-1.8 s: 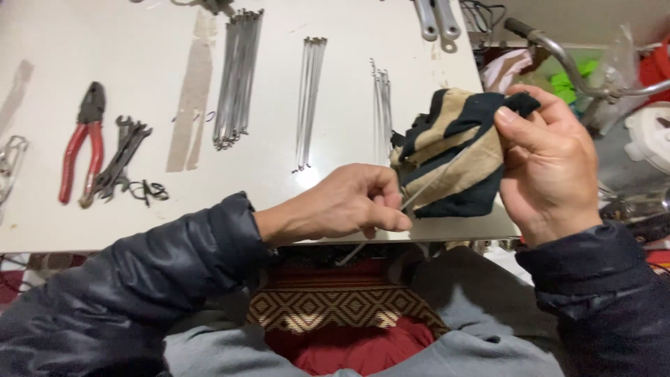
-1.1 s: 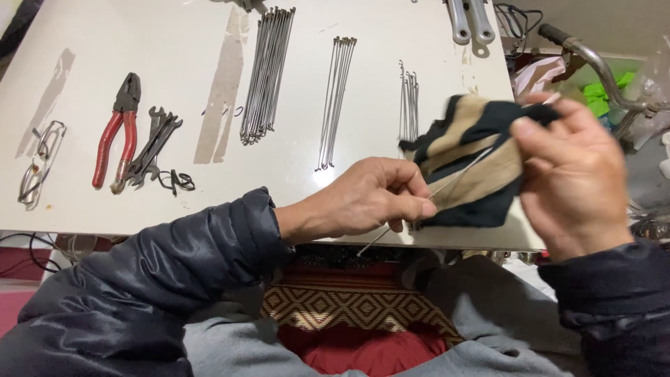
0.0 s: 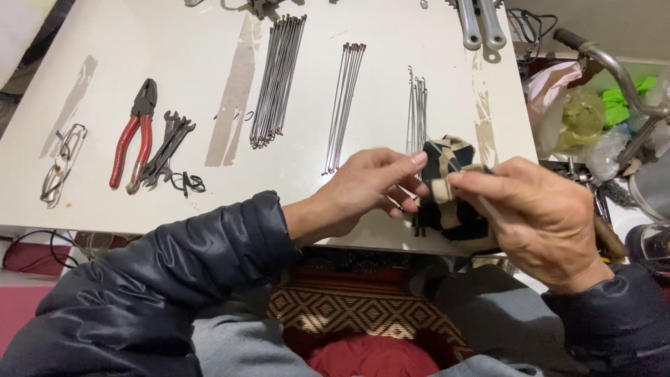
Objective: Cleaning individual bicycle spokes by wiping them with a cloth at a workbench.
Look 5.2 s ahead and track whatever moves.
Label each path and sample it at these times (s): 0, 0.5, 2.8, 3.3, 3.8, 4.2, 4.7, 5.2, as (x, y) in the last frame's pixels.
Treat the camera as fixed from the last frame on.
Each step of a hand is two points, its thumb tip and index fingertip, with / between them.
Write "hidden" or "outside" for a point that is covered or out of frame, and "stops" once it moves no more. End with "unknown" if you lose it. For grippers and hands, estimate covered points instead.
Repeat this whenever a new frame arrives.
black and beige striped cloth: (456, 191) (446, 181) (487, 197) (473, 197) (480, 192) (471, 206) stops
steel bicycle spoke: (469, 186) (435, 207) hidden hidden hidden hidden hidden hidden
left hand: (424, 157)/(425, 174) (434, 176)/(431, 179) (504, 87)/(485, 99) unknown
right hand: (463, 205)/(458, 179) (450, 207)/(427, 196) (515, 176)/(511, 169) (496, 174)/(493, 169) (505, 182)/(498, 173) (496, 184)/(492, 176) (500, 183)/(492, 173) (502, 186)/(492, 174)

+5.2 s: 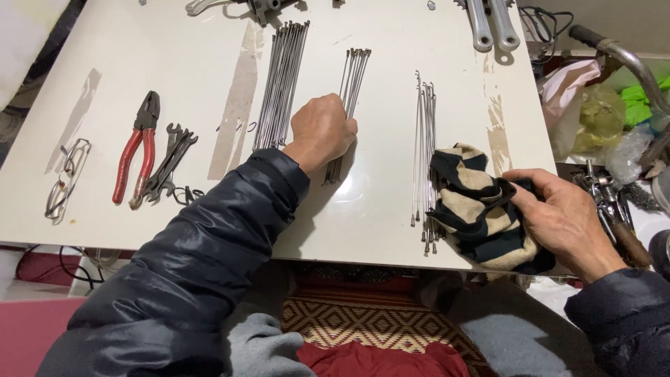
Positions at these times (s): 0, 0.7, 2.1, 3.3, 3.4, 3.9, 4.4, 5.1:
steel bicycle spoke: hidden hidden hidden hidden hidden (416, 150) (411, 137) (403, 145)
steel bicycle spoke: hidden hidden hidden hidden hidden (418, 147) (412, 141) (404, 148)
left hand: (343, 123)/(334, 129) (342, 113)/(333, 125) (348, 104)/(353, 119) (347, 104)/(337, 106) (346, 104)/(337, 109) (435, 178)/(398, 180) (398, 165)/(389, 173) (390, 164)/(391, 174)
right hand: (515, 193)/(503, 180) (514, 192)/(504, 179) (515, 193)/(503, 180) (517, 194)/(503, 178) (511, 188)/(505, 179) (534, 164)/(528, 164) (528, 187)/(526, 168) (531, 180)/(529, 168)

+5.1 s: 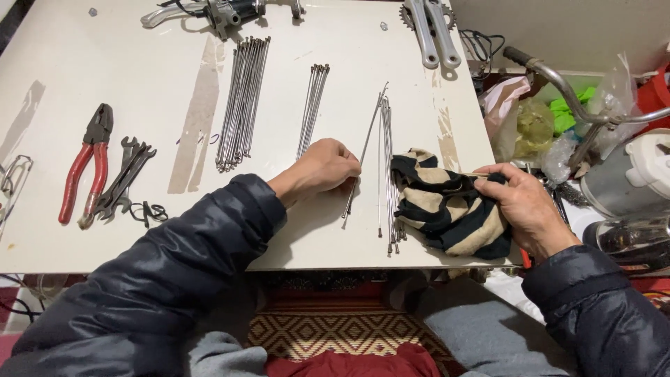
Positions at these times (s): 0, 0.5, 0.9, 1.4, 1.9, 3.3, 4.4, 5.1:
black and beige striped cloth: (450, 206) (466, 183) (452, 186) (430, 189) (473, 156) (471, 168) (486, 164) (488, 171)
steel bicycle spoke: (363, 154) (368, 145) (386, 152) (415, 159) (448, 166) (429, 183) (437, 183) (438, 158)
steel bicycle spoke: (363, 157) (368, 140) (368, 154) stops
left hand: (352, 173)/(354, 182) (366, 165)/(364, 169) (377, 177)/(377, 178) (415, 179)/(418, 180) (405, 197)/(409, 199) (406, 201)/(413, 199) (389, 217)/(396, 223) (390, 207)/(397, 211)
right hand: (477, 183)/(475, 172) (504, 168)/(511, 151) (451, 188)/(459, 169) (434, 161)/(434, 140) (505, 111)/(505, 104) (517, 111)/(506, 110) (536, 115)/(534, 109) (525, 121)/(525, 121)

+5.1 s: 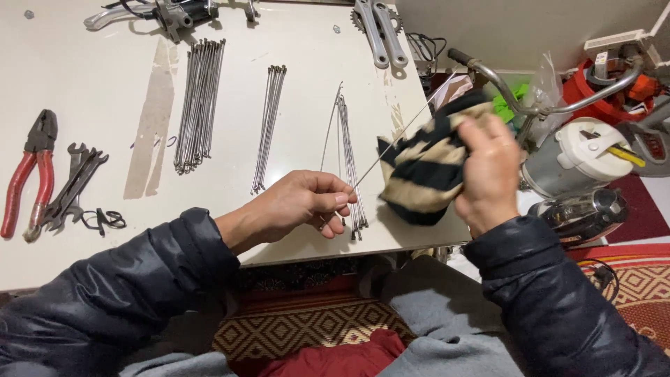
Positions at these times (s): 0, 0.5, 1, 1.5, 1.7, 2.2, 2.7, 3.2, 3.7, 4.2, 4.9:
black and beige striped cloth: (431, 159) (385, 183) (414, 175) (386, 198) (401, 185) (441, 171) (396, 202) (423, 180) (415, 180) (415, 186) (444, 168)
steel bicycle spoke: (387, 150) (410, 131) (405, 153) (414, 137) (407, 155) (425, 166) (412, 144) (411, 163) (410, 157) (415, 154) (415, 169)
left hand: (347, 198)/(354, 202) (361, 192)/(369, 193) (353, 204)/(364, 204) (361, 193)/(372, 193) (357, 203)/(364, 203) (363, 216)/(366, 224) (360, 196)/(366, 205) (362, 213)/(359, 207) (355, 211)/(352, 213) (362, 208)/(357, 207) (355, 223)/(355, 229)
right hand: (458, 113)/(458, 113) (412, 129)/(414, 136) (447, 109)/(444, 115) (404, 143)/(402, 149) (428, 121)/(430, 136) (484, 110)/(481, 118) (399, 140)/(410, 153) (454, 113)/(453, 132) (446, 116)/(451, 132) (440, 126)/(445, 140) (484, 103)/(482, 116)

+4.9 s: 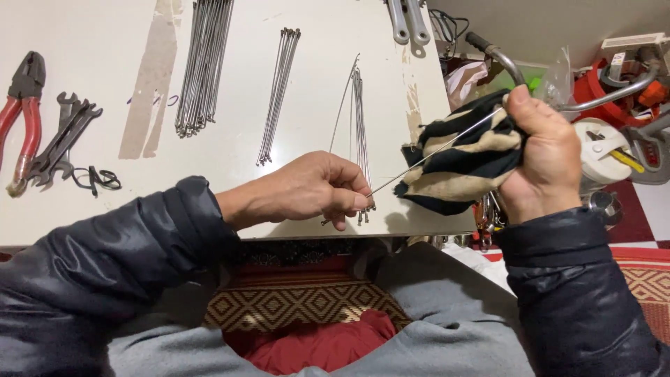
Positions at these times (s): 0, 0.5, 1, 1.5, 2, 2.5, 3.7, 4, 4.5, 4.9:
black and beige striped cloth: (463, 155) (408, 189) (437, 170) (435, 160) (398, 196) (471, 148) (409, 152) (406, 149) (399, 162) (395, 168)
steel bicycle spoke: (434, 154) (426, 135) (426, 148) (430, 145) (434, 123) (446, 139) (393, 127) (391, 114) (352, 97) (356, 124)
left hand: (366, 204)/(366, 211) (375, 197)/(367, 188) (368, 203)/(352, 192) (374, 197)/(371, 205) (384, 182)/(374, 183) (372, 190)/(370, 194) (392, 162)/(385, 176) (391, 165)/(390, 168) (383, 158)/(370, 153) (363, 129)/(370, 138)
right hand: (515, 90)/(512, 103) (415, 125)/(431, 142) (469, 108)/(474, 127) (481, 95)/(480, 107) (398, 146)/(417, 157) (525, 84)/(533, 101) (400, 186)/(389, 182) (403, 190)/(387, 187) (401, 185)/(384, 183) (400, 177)/(390, 171)

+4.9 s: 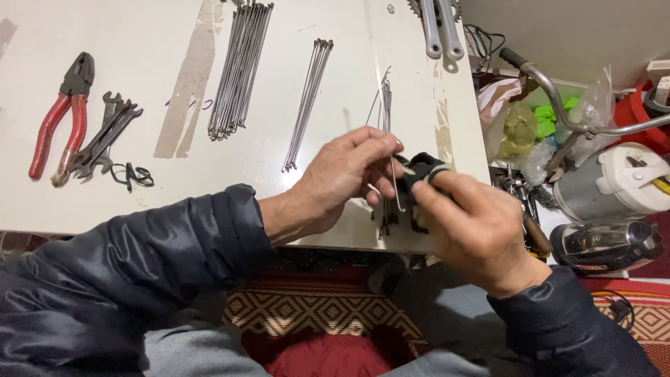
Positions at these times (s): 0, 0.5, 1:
black and beige striped cloth: (424, 183) (426, 201) (478, 186)
steel bicycle spoke: (387, 136) (487, 125) (463, 170)
left hand: (394, 142)/(401, 151) (416, 186)/(418, 200) (398, 205)/(398, 214)
right hand: (429, 193)/(419, 186) (443, 166)/(446, 176) (536, 131)/(559, 152)

